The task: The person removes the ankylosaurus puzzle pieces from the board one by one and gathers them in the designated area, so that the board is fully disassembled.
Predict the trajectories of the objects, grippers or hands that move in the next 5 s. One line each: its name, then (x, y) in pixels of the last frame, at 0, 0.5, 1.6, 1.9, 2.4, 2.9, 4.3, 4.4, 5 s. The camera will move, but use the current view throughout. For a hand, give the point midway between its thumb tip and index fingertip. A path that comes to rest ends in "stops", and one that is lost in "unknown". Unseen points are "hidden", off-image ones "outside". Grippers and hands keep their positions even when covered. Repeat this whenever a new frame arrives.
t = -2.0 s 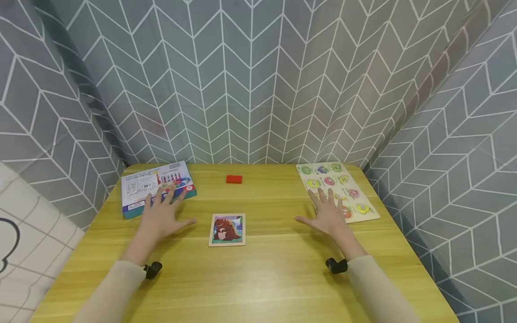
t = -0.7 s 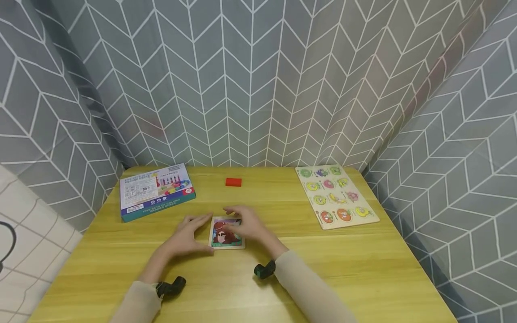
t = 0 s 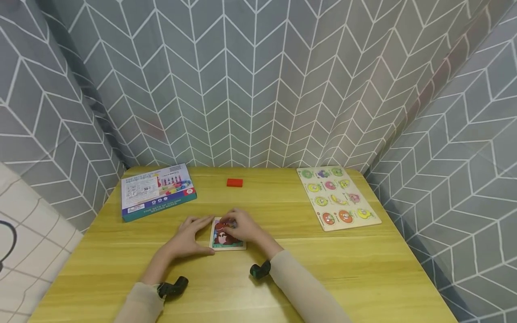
purple and red-brown corner puzzle piece: (220, 225) (220, 225) (220, 225) (219, 226) (219, 226) (220, 223) (241, 210) (249, 210) (252, 213)
right hand: (218, 227) (214, 226) (215, 225) (216, 225) (216, 224) (215, 225) (240, 211) (248, 211) (251, 214)

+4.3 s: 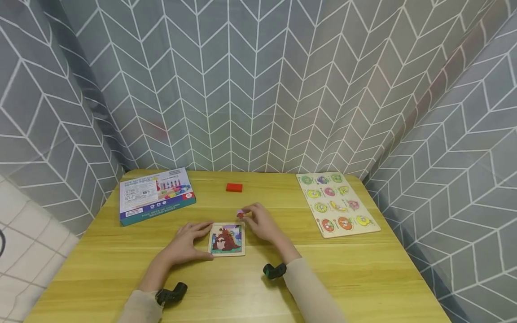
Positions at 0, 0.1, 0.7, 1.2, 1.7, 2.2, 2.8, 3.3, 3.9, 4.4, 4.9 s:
purple and red-brown corner puzzle piece: (241, 215) (249, 215) (251, 218) stops
lilac and brown edge puzzle piece: (228, 230) (228, 230) (228, 230) (228, 230) (228, 230) (228, 230) (226, 230) (226, 229) (227, 229) (249, 215) (268, 219)
right hand: (239, 215) (247, 215) (250, 219) (248, 212) (224, 219) (220, 231) (220, 232) (223, 230) (222, 228) (247, 216) (267, 220)

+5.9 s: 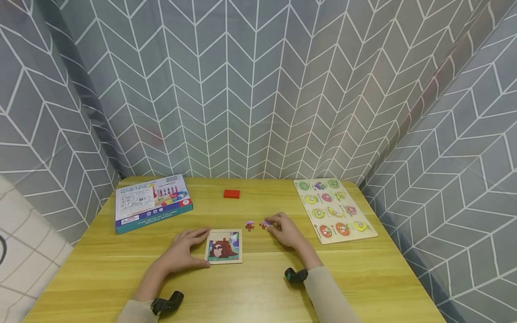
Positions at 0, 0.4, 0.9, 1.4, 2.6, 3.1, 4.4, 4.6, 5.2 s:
blue and white corner puzzle piece: (234, 237) (234, 237) (234, 237) (233, 237) (234, 236) (235, 236) (283, 226) stops
right hand: (264, 225) (250, 219) (227, 234) (227, 239) (229, 237) (231, 235) (281, 226) (280, 226) (275, 220)

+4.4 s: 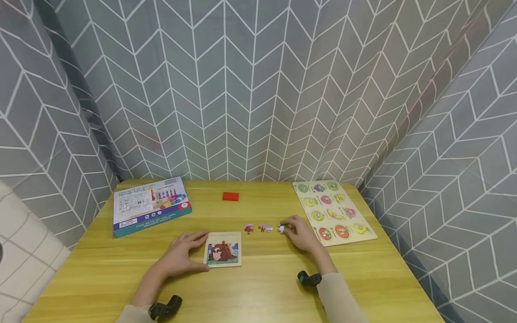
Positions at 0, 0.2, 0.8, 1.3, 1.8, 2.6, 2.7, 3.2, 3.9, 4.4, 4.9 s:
blue and brown dinosaur-face puzzle piece: (213, 249) (213, 249) (213, 249) (213, 249) (213, 249) (213, 248) (213, 248) (214, 247) (233, 236) (250, 238) (250, 240)
right hand: (280, 228) (280, 228) (274, 223) (234, 232) (210, 245) (209, 248) (209, 248) (209, 248) (229, 237) (247, 241) (247, 242)

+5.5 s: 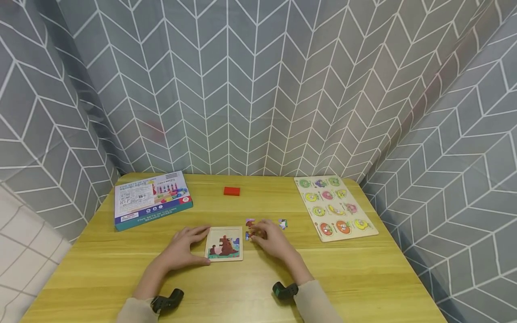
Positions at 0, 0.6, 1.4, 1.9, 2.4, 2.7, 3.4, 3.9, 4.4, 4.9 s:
red-brown dinosaur-body puzzle piece: (225, 243) (225, 243) (224, 241) (224, 241) (224, 242) (224, 242) (226, 240) (227, 240) (247, 230) (267, 233)
right hand: (247, 234) (219, 235) (220, 242) (221, 242) (220, 243) (220, 243) (222, 241) (222, 240) (244, 230) (266, 235)

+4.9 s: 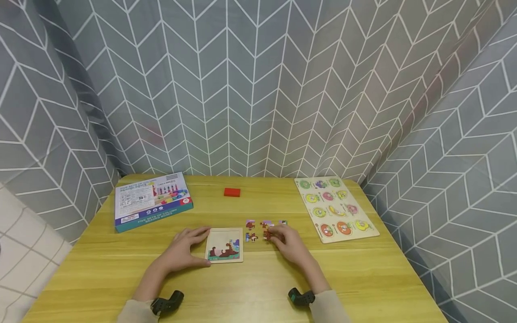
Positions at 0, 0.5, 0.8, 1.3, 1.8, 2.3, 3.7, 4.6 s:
blue and purple edge puzzle piece: (235, 244) (235, 244) (235, 244) (235, 244) (234, 244) (235, 243) (278, 232) (284, 237)
right hand: (267, 236) (266, 238) (259, 231) (231, 244) (229, 248) (229, 247) (277, 234) (283, 239)

